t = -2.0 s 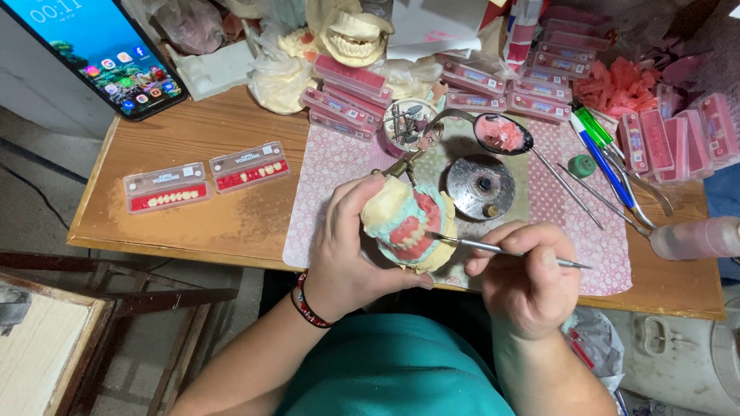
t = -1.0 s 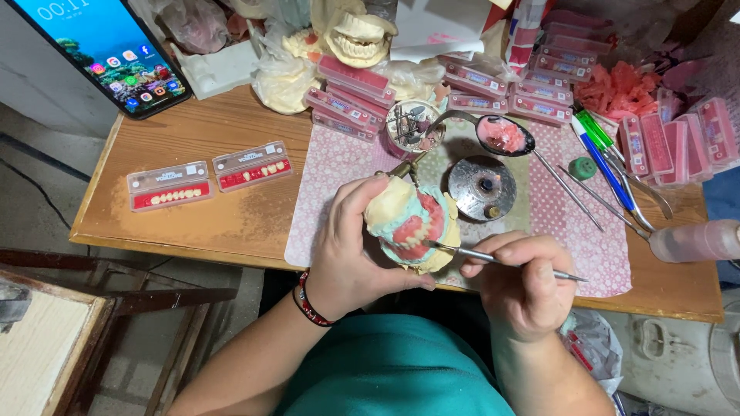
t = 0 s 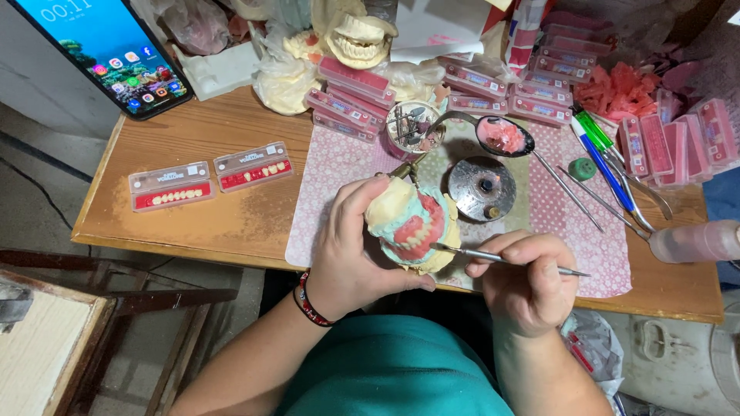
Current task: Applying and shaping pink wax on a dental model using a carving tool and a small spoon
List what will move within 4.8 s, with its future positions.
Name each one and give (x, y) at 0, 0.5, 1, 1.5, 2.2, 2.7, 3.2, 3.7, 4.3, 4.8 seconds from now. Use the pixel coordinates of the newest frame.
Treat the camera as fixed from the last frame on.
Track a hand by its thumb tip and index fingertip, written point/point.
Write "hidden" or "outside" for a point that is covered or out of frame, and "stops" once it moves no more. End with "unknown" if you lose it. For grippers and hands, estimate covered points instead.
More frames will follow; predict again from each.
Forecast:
metal wax carving tool: (510, 260) (524, 280) (576, 186) (566, 186) (559, 200) (558, 201) (561, 198) (582, 187) (598, 185) (602, 182)
left hand: (434, 290)/(382, 184) (435, 290)/(382, 184) (433, 287)/(378, 183) (432, 288)/(377, 184) (431, 281)/(372, 181) (429, 277)/(368, 178) (428, 278)/(370, 181) stops
right hand: (541, 260)/(511, 259) (535, 286)/(509, 274) (589, 175)/(561, 170) (580, 181)/(551, 172) (582, 195)/(555, 194) (582, 193)/(553, 193) (591, 190)/(560, 192) (593, 185)/(573, 175) (620, 177)/(589, 173) (628, 174)/(596, 170)

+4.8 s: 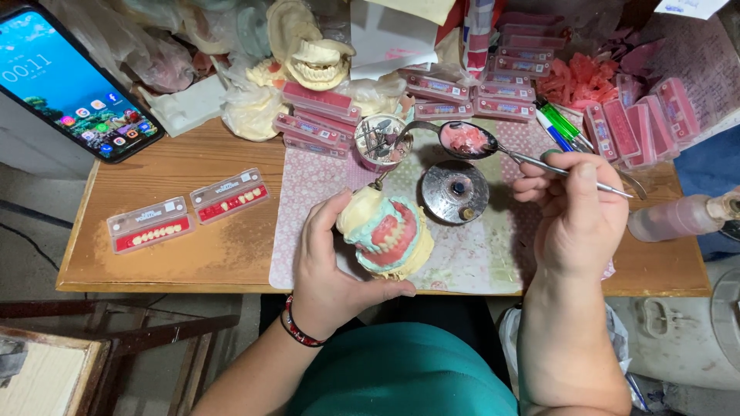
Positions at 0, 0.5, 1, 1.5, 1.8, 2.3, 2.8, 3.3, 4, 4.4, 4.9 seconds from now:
metal wax carving tool: (562, 172) (548, 173) (538, 169) (541, 166) (543, 167) (539, 168) (542, 164) (533, 190) (522, 215) (482, 240) (476, 252)
right hand: (583, 162)/(556, 160) (562, 164)/(538, 162) (559, 162)/(536, 161) (564, 160)/(537, 158) (569, 162)/(544, 160) (564, 163)/(537, 161) (574, 160)/(543, 155) (550, 181)/(529, 180) (549, 205)/(522, 208) (511, 238)/(490, 237) (505, 247)/(475, 248)

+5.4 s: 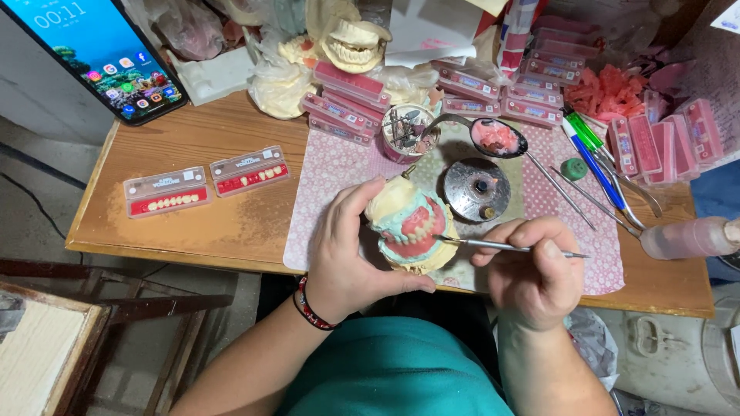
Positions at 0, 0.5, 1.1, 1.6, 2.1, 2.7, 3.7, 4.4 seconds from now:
metal wax carving tool: (512, 247) (506, 264) (474, 310) (553, 213) (551, 214) (551, 215) (500, 272) (493, 292)
right hand: (541, 246)/(516, 243) (540, 273)/(509, 260) (481, 334)/(464, 307) (561, 200)/(546, 201) (560, 202)/(543, 203) (562, 204)/(544, 205) (510, 280)/(489, 265) (499, 304)/(478, 287)

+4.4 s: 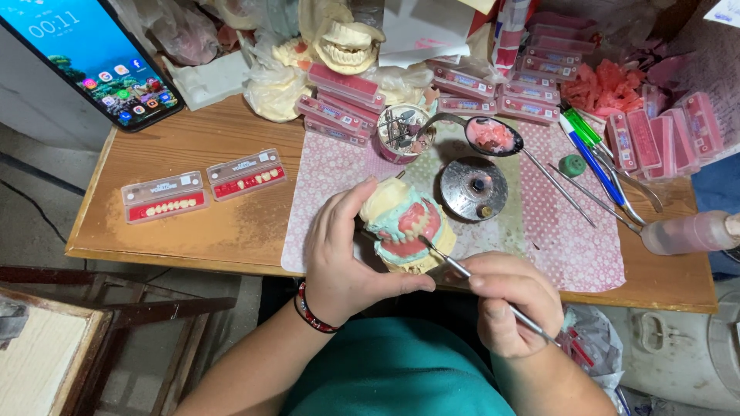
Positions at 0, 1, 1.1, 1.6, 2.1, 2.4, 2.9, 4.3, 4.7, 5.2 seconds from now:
dental model on hinged articulator: (406, 225) (408, 225) (408, 224) (407, 228) (408, 229) (407, 229) (407, 230) (405, 231) (404, 232) (400, 240)
metal wax carving tool: (489, 290) (504, 302) (494, 295) (494, 278) (501, 285) (484, 295) (497, 282) (524, 295) (574, 196) (506, 252)
left hand: (434, 287)/(370, 185) (435, 287)/(372, 187) (435, 290)/(369, 188) (430, 292)/(368, 191) (429, 293)/(366, 190) (430, 294)/(367, 190) (430, 294)/(365, 192) (426, 295)/(365, 194) (422, 285)/(361, 194) (405, 305)/(372, 196)
right hand: (495, 303)/(474, 285) (509, 309)/(485, 291) (502, 303)/(474, 287) (507, 291)/(483, 269) (509, 296)/(486, 274) (490, 311)/(465, 290) (508, 295)/(485, 271) (519, 292)/(495, 273) (566, 189)/(560, 184) (457, 272)/(484, 245)

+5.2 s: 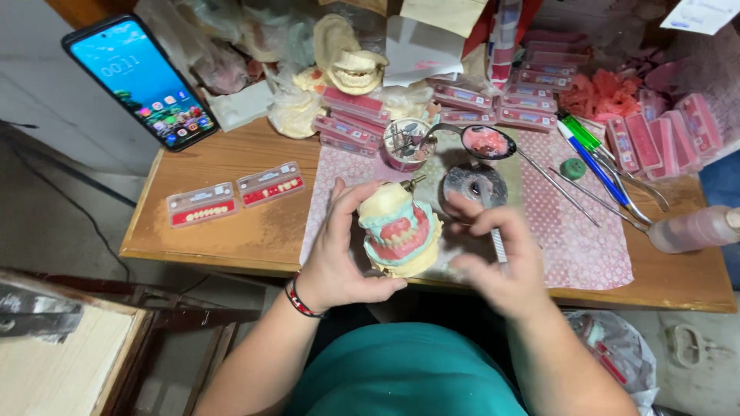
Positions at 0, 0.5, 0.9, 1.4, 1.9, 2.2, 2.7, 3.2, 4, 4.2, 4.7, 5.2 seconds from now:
dental model on hinged articulator: (400, 229) (379, 238) (378, 238) (373, 234) (372, 235) (375, 234) (378, 233) (385, 238) (383, 248) (375, 232) (370, 221) (369, 186)
metal wax carving tool: (496, 237) (455, 233) (453, 233) (437, 229) (435, 230) (436, 228) (433, 228) (442, 239) (451, 222) (448, 225) (449, 231) (424, 225)
left hand: (407, 288)/(374, 191) (368, 292)/(361, 204) (365, 289)/(362, 200) (365, 286)/(363, 193) (371, 293)/(365, 190) (375, 291)/(363, 187) (385, 289)/(360, 189) (399, 293)/(372, 193) (375, 230)/(386, 188) (369, 208)/(355, 155) (364, 175)/(334, 130) (379, 156)/(367, 106)
right hand: (452, 256)/(476, 232) (386, 291)/(440, 266) (382, 287)/(439, 264) (390, 276)/(433, 250) (395, 279)/(430, 252) (399, 278)/(434, 252) (409, 272)/(432, 250) (406, 284)/(438, 241) (392, 303)/(442, 245) (392, 307)/(441, 251) (381, 308)/(434, 258) (372, 271)/(410, 234)

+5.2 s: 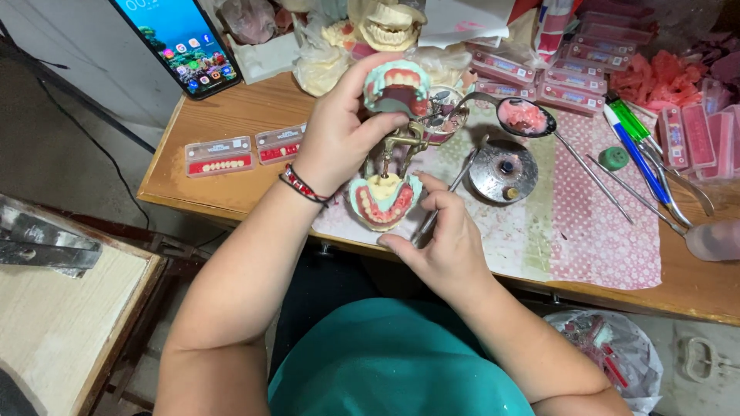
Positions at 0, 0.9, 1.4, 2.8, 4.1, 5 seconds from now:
metal wax carving tool: (444, 199) (571, 205) (566, 211) (501, 255) (442, 245) (430, 248)
left hand: (404, 118)/(398, 60) (412, 127)/(411, 71) (411, 131)/(407, 66) (400, 237)/(373, 192) (393, 213)/(383, 202) (391, 207)/(378, 205)
right hand: (384, 241)/(428, 207) (569, 204)/(569, 184) (574, 202)/(558, 196) (475, 243)/(475, 230) (422, 239)/(438, 245) (412, 241)/(427, 247)

